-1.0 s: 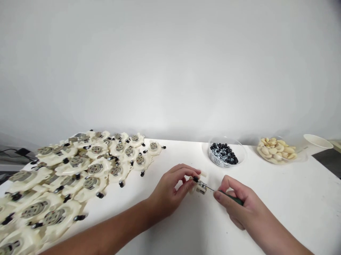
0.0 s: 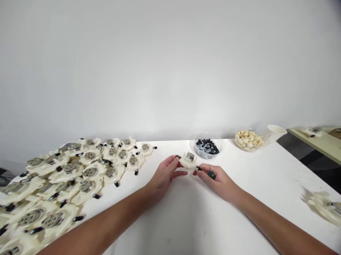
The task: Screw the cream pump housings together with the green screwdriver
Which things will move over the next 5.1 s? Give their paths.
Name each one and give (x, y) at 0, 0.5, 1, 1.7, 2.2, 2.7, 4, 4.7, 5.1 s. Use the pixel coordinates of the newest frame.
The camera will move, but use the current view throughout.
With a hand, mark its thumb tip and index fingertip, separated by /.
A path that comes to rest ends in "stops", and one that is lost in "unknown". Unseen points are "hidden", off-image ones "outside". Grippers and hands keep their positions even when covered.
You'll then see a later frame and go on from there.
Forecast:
cream pump housing with motor: (189, 161) (194, 158) (195, 159) (185, 170) (188, 186) (188, 185) (179, 164) (179, 168) (179, 168)
green screwdriver: (208, 172) (216, 163) (220, 161) (210, 182) (199, 167) (202, 177) (204, 166) stops
left hand: (180, 158)/(185, 161) (186, 159)/(185, 157) (189, 164)/(187, 165) (180, 158)/(176, 168) (188, 173)/(180, 178) (191, 173)/(190, 173) (185, 167)/(187, 158) (186, 176)/(189, 158) (185, 177)/(189, 159)
right hand: (197, 170)/(199, 178) (203, 162)/(201, 171) (204, 161)/(206, 172) (195, 185)/(207, 186) (199, 168)/(202, 171) (194, 180)/(195, 184) (200, 168)/(200, 166) (200, 169)/(200, 170) (201, 171)/(201, 171)

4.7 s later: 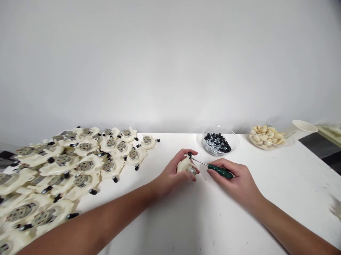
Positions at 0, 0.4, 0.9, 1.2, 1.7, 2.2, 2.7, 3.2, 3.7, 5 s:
cream pump housing with motor: (186, 167) (186, 167) (186, 167) (183, 165) (185, 166) (186, 167) (188, 172) (186, 173) stops
green screwdriver: (215, 168) (216, 169) (215, 171) (218, 170) (215, 170) (214, 169) (216, 175) (215, 176) (214, 177) (215, 179)
left hand: (194, 178)/(197, 156) (193, 178)/(198, 157) (192, 180)/(195, 160) (185, 171)/(193, 158) (185, 171)/(195, 158) (190, 175)/(195, 159) (194, 186)/(200, 164) (193, 187)/(200, 165) (195, 187)/(200, 165) (189, 190)/(197, 169)
right hand: (210, 170)/(210, 170) (211, 172)/(212, 172) (212, 175)/(213, 172) (213, 173)/(215, 172) (214, 175)/(212, 172) (213, 174)/(211, 170) (210, 178)/(213, 179) (206, 173)/(212, 182) (208, 172)/(213, 183) (206, 176)/(213, 184)

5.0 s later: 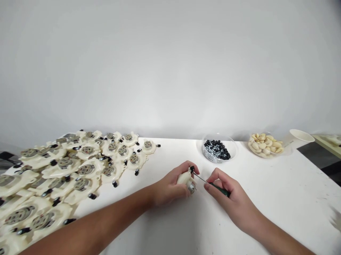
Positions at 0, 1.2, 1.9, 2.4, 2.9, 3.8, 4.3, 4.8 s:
cream pump housing with motor: (187, 181) (187, 178) (196, 199) (196, 175) (197, 169) (199, 172) (201, 175) (202, 175)
green screwdriver: (214, 186) (210, 179) (224, 193) (225, 185) (228, 197) (231, 197) (234, 195) (235, 196)
left hand: (188, 197)/(197, 176) (191, 191)/(194, 168) (197, 212)/(210, 170) (195, 189)/(194, 158) (192, 173)/(187, 164) (189, 162)/(187, 167) (191, 165)/(187, 176) (190, 163)/(186, 180)
right hand: (205, 183)/(212, 191) (207, 176)/(209, 181) (203, 194)/(203, 189) (210, 175)/(209, 176) (209, 171)/(209, 172) (211, 169)/(212, 180) (211, 171)/(220, 182) (211, 172)/(223, 184)

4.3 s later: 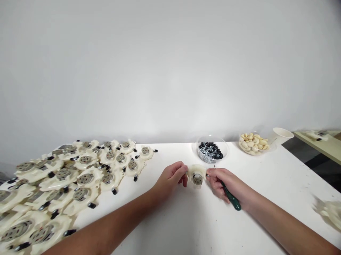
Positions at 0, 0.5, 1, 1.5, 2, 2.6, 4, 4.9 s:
cream pump housing with motor: (197, 176) (197, 175) (200, 175) (203, 174) (203, 174) (199, 170) (191, 170) (187, 168)
green screwdriver: (227, 191) (229, 192) (228, 191) (228, 190) (226, 192) (224, 195) (222, 200) (212, 181)
left hand: (187, 167)/(184, 178) (186, 165)/(183, 182) (190, 179)/(190, 181) (192, 176)/(191, 174) (191, 173)/(191, 171) (187, 168)/(187, 167) (196, 182)/(190, 161) (191, 174)/(186, 160)
right hand: (206, 171)/(215, 181) (206, 172)/(218, 182) (208, 170)/(219, 181) (209, 169)/(220, 178) (210, 166)/(222, 178) (209, 166)/(215, 183) (206, 176)/(211, 188) (202, 176)/(206, 185)

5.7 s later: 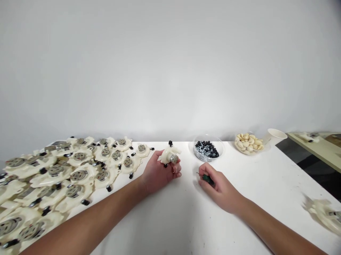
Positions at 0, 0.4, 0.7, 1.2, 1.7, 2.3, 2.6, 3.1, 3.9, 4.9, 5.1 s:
cream pump housing with motor: (169, 156) (172, 164) (175, 169) (174, 166) (175, 171) (177, 175) stops
green screwdriver: (206, 178) (203, 180) (207, 178) (206, 177) (201, 172) (202, 172) (204, 174) stops
left hand: (168, 151)/(174, 162) (170, 156)/(183, 157) (180, 169)/(185, 163) (176, 160)/(184, 157) (174, 154)/(180, 165) (177, 157)/(185, 167) (178, 158)/(186, 169) stops
right hand: (201, 181)/(203, 181) (198, 180)/(193, 176) (202, 179)/(200, 176) (202, 178)/(199, 173) (203, 178)/(200, 172) (202, 178)/(199, 173) (202, 177)/(202, 173) (204, 176)/(203, 174) stops

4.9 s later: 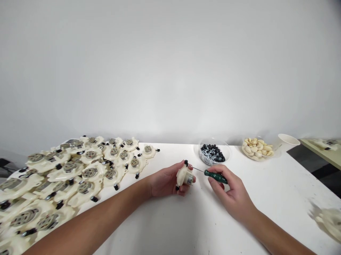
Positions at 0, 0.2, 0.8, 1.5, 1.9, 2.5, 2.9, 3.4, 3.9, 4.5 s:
green screwdriver: (210, 174) (210, 175) (206, 181) (210, 176) (206, 178) (210, 173) (209, 174) stops
right hand: (211, 178)/(208, 175) (211, 178)/(208, 175) (205, 184)/(203, 180) (209, 178)/(209, 171) (206, 182)/(202, 177) (210, 177)/(207, 173) (209, 177)/(206, 173) (209, 177)/(206, 177) (208, 178)/(205, 176) (207, 177)/(203, 178)

